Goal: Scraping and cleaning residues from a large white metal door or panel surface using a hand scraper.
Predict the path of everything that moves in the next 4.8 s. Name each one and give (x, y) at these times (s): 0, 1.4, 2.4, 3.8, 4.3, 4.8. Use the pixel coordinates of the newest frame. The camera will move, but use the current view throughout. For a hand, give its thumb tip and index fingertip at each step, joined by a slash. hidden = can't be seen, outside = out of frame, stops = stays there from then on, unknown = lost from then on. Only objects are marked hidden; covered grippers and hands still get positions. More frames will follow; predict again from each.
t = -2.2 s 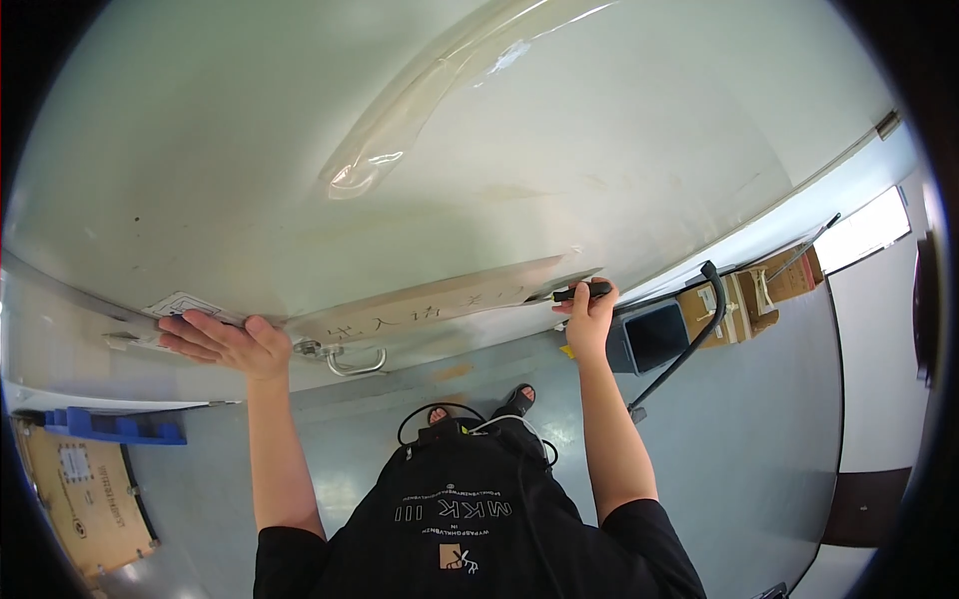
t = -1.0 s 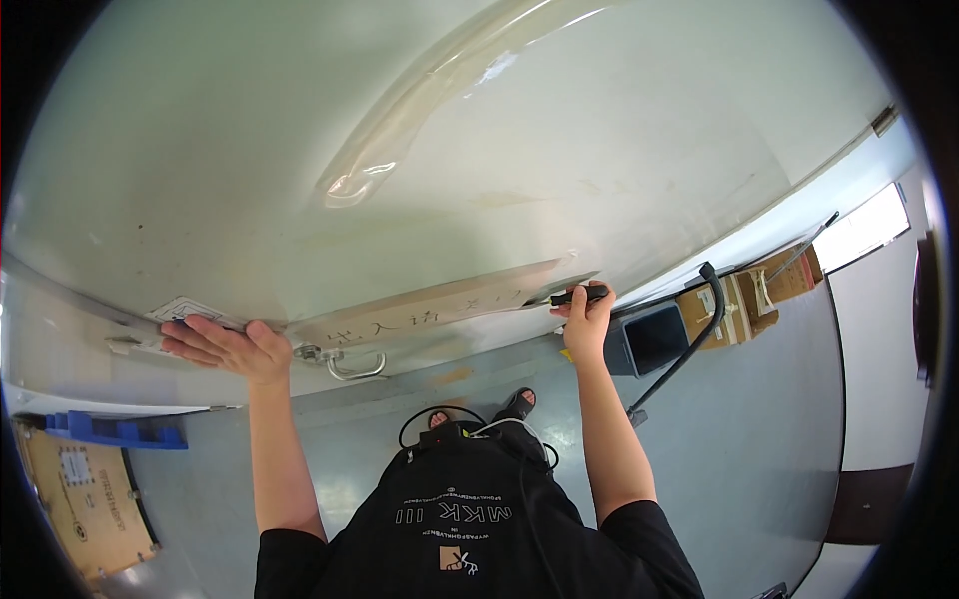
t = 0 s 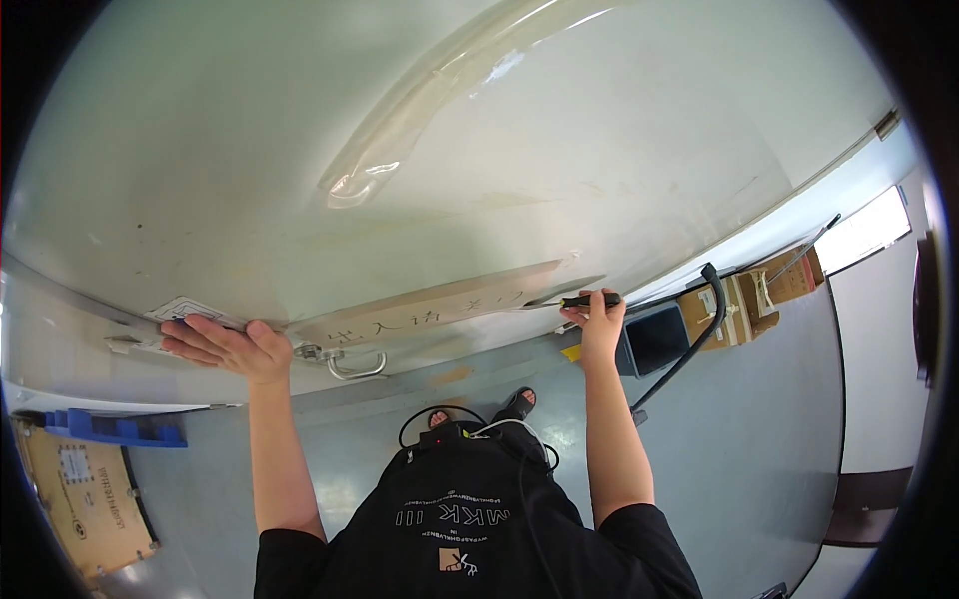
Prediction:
right hand: (596, 292)/(599, 292) (600, 304)/(599, 303) (590, 293)/(597, 291) (568, 301)/(583, 293) stops

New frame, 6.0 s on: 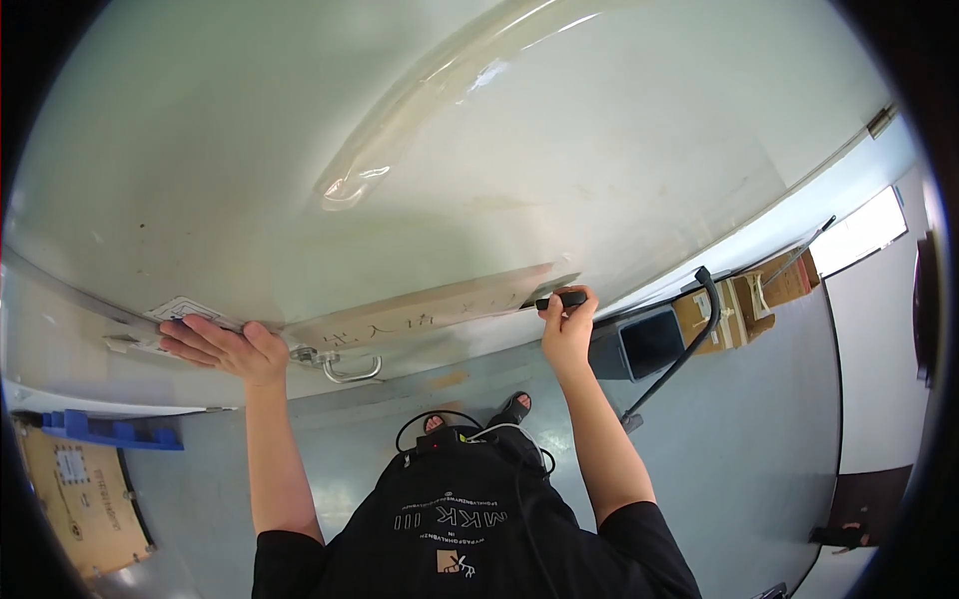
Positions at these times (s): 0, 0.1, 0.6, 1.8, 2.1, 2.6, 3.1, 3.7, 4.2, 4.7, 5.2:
black-handled hand scraper: (553, 302) (552, 301) (552, 301) (552, 304) (541, 305) (543, 311) (570, 319) (556, 316) stops
right hand: (555, 297)/(569, 289) (554, 297)/(568, 288) (553, 297)/(570, 288) (552, 299)/(568, 288) (537, 304)/(555, 292) (552, 308)/(569, 298) (599, 316)/(596, 318) (583, 310)/(583, 310) (579, 301)/(577, 302) stops

